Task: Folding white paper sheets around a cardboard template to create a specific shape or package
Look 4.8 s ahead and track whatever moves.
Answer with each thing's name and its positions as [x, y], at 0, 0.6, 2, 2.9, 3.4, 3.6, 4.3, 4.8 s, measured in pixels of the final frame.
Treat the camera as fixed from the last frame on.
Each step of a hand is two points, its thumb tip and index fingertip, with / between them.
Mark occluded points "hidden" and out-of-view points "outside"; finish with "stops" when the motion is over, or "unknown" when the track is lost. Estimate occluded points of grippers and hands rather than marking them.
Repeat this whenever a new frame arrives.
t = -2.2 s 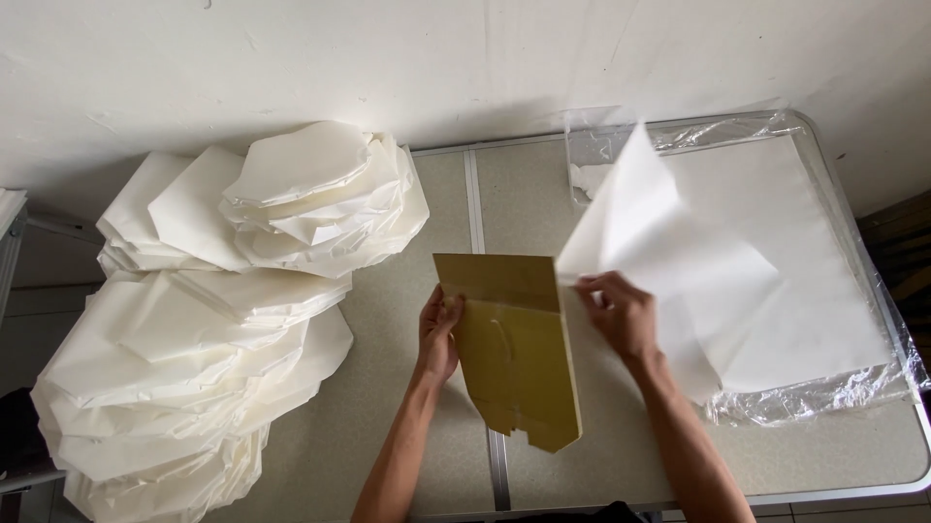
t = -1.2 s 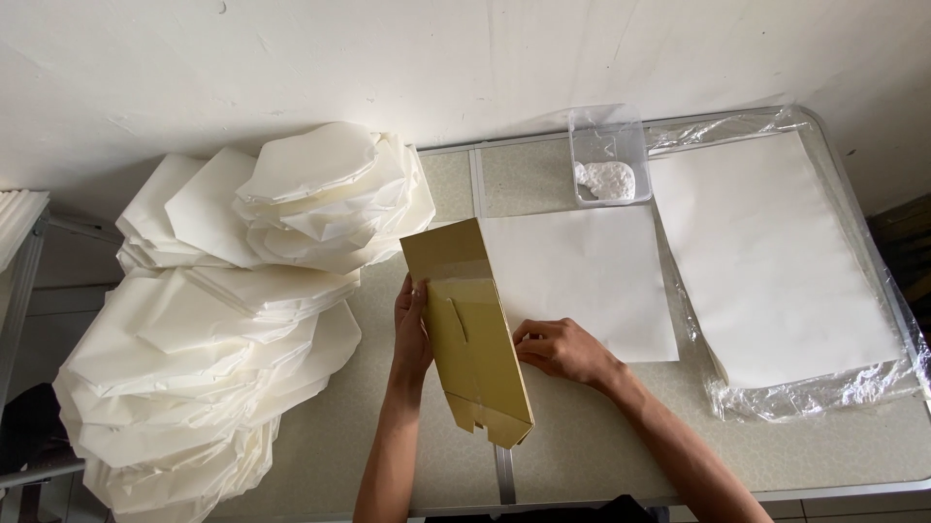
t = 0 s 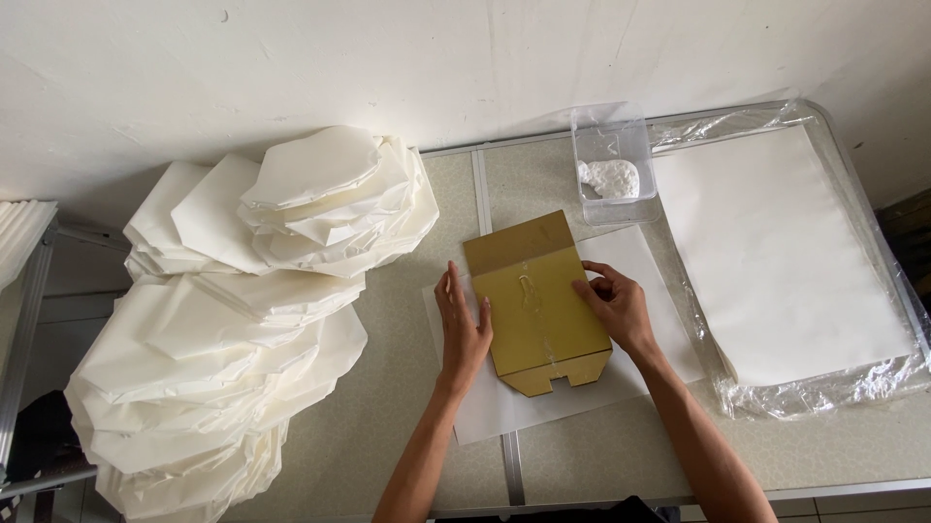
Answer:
gold cardboard template: [537, 302] [538, 297] [535, 300] [528, 296] [519, 295] [510, 293] stops
white paper sheet: [559, 334] [543, 342] [542, 339] [540, 335] [528, 335] [535, 329] stops
left hand: [484, 300]/[451, 260] [476, 297]/[472, 272] [486, 304]/[472, 274] [481, 310]/[481, 274] [489, 313]/[479, 273] [490, 313]/[478, 274] [491, 359]/[473, 270] [490, 359]/[474, 271]
right hand: [572, 286]/[576, 268] [580, 281]/[587, 264] [574, 283]/[584, 263] [613, 273]/[623, 262] [564, 281]/[568, 232] [547, 281]/[542, 249] [522, 309]/[520, 263] [538, 296]/[532, 268]

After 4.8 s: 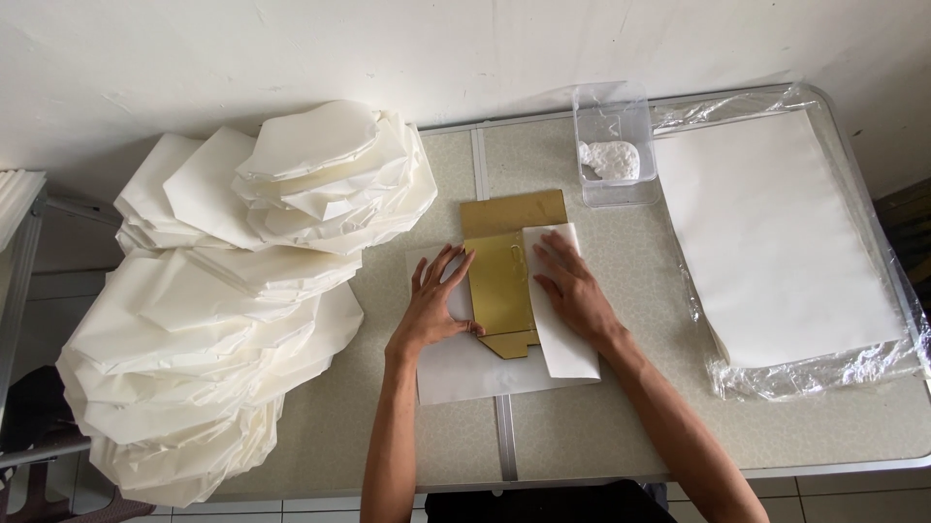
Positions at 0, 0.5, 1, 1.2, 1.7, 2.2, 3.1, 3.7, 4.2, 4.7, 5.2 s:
left hand: [489, 339]/[474, 250] [489, 339]/[476, 251] [491, 339]/[474, 249] [493, 337]/[473, 248] [495, 338]/[466, 250] [496, 335]/[469, 250] [504, 310]/[472, 249] [568, 249]/[585, 226] [566, 255]/[582, 226] [555, 302]/[548, 254] [551, 302]/[543, 262]
right hand: [538, 277]/[533, 248] [551, 260]/[549, 254] [529, 284]/[529, 251] [527, 291]/[525, 254] [522, 304]/[524, 251] [520, 309]/[524, 252] [527, 322]/[529, 261] [536, 311]/[536, 268] [563, 364]/[565, 309] [597, 346]/[593, 284] [585, 198]/[613, 164]

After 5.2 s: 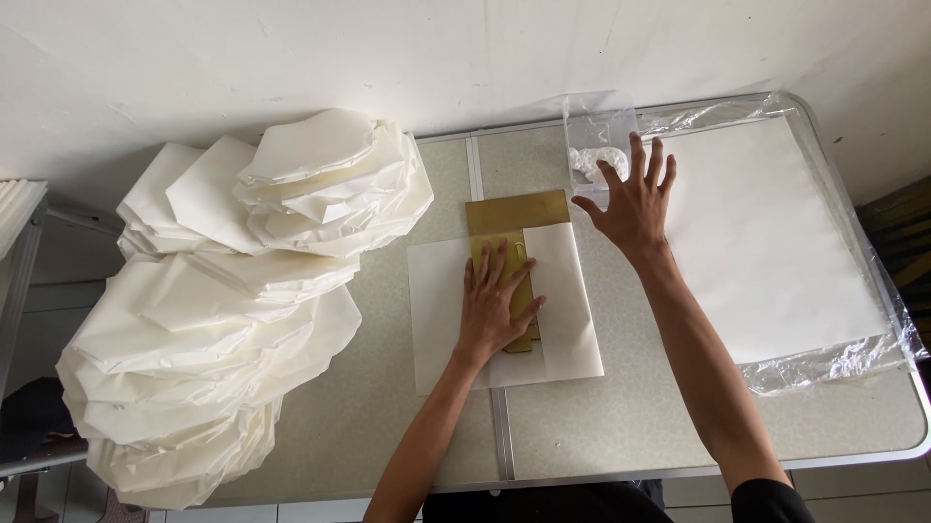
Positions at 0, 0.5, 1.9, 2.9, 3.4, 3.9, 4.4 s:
gold cardboard template: [516, 270] [516, 270] [516, 270] [501, 232] [500, 223] [500, 224] [502, 230]
white paper sheet: [538, 308] [538, 308] [538, 308] [520, 270] [519, 256] [520, 257] [525, 264]
left hand: [544, 300]/[535, 262] [543, 299]/[534, 262] [543, 302]/[536, 263] [527, 262]/[515, 225] [523, 250]/[514, 213] [523, 250]/[514, 214] [525, 258]/[517, 222]
right hand: [576, 200]/[601, 166] [560, 210]/[558, 188] [553, 247]/[526, 227] [546, 271]/[532, 263] [551, 301]/[533, 310] [563, 305]/[529, 308] [588, 305]/[553, 306]

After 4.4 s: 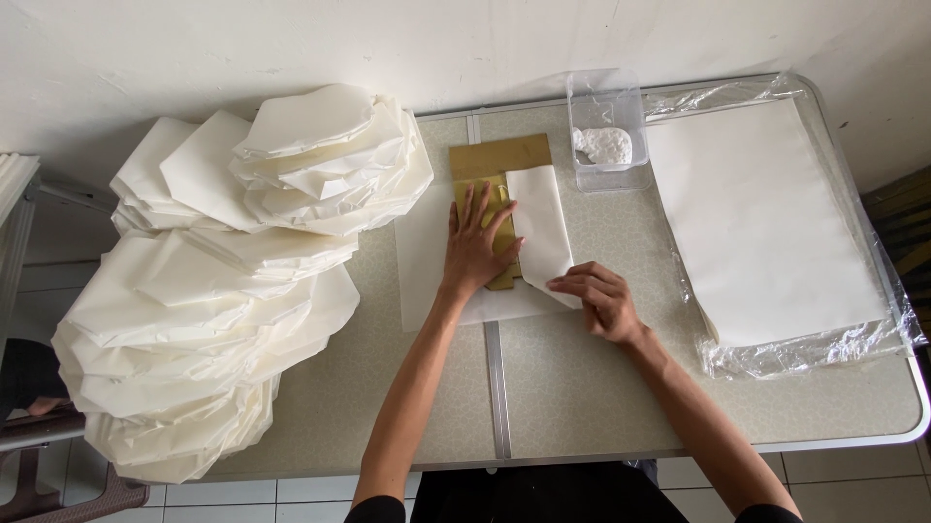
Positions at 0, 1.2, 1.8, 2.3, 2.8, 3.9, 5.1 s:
gold cardboard template: [502, 212] [504, 236] stops
white paper sheet: [524, 247] [523, 273] stops
left hand: [524, 240]/[517, 204] [535, 282]/[518, 232] [534, 284]/[518, 233] [502, 264]/[517, 233] [503, 262]/[499, 217] [530, 285]/[501, 214] [532, 282]/[500, 215]
right hand: [587, 288]/[551, 288] [544, 249]/[531, 243] [553, 252]/[528, 251] [558, 250]/[528, 248] [567, 252]/[531, 244] [528, 257]/[523, 257] [526, 220]/[523, 196]

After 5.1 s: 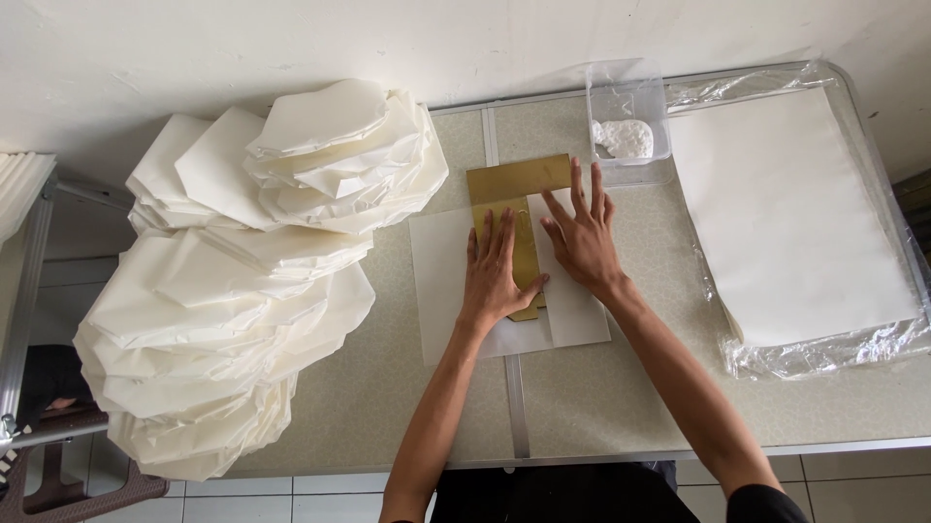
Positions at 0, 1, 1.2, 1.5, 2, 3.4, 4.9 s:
left hand: [549, 280]/[516, 212] [515, 269]/[533, 222] [515, 266]/[533, 221] [517, 260]/[532, 222] [517, 252]/[534, 221] [521, 226]/[532, 201] [520, 234]/[529, 204]
right hand: [542, 217]/[539, 193] [538, 313]/[530, 277] [543, 318]/[533, 296] [579, 268]/[584, 263] [640, 167]/[616, 159] [571, 251]/[540, 257] [580, 262]/[541, 271]

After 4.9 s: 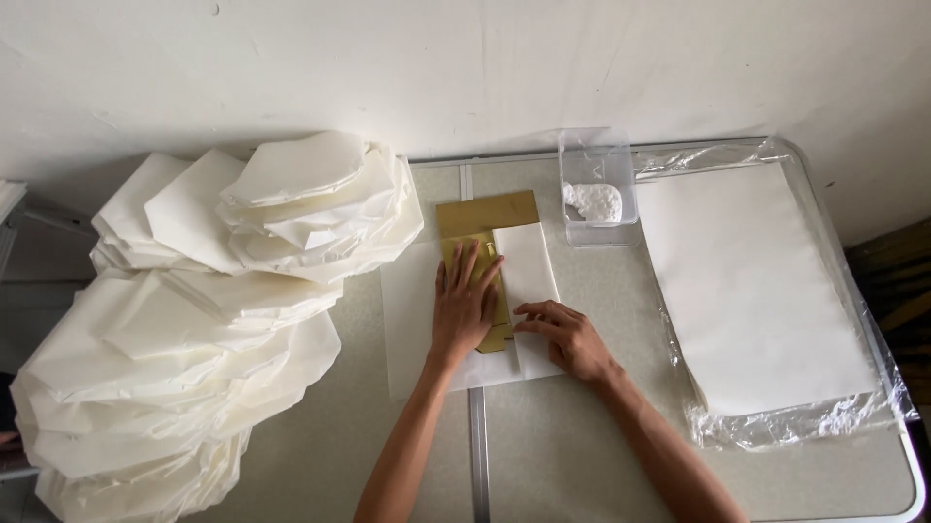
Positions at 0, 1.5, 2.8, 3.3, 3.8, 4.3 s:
left hand: [494, 289]/[504, 259] [498, 292]/[510, 261] [495, 286]/[504, 259] [495, 288]/[504, 259] [495, 286]/[504, 258] [510, 300]/[523, 274]
right hand: [551, 322]/[512, 329] [580, 229]/[596, 210] [545, 332]/[517, 342] [541, 334]/[522, 359] [541, 337]/[516, 348] [555, 306]/[542, 280]

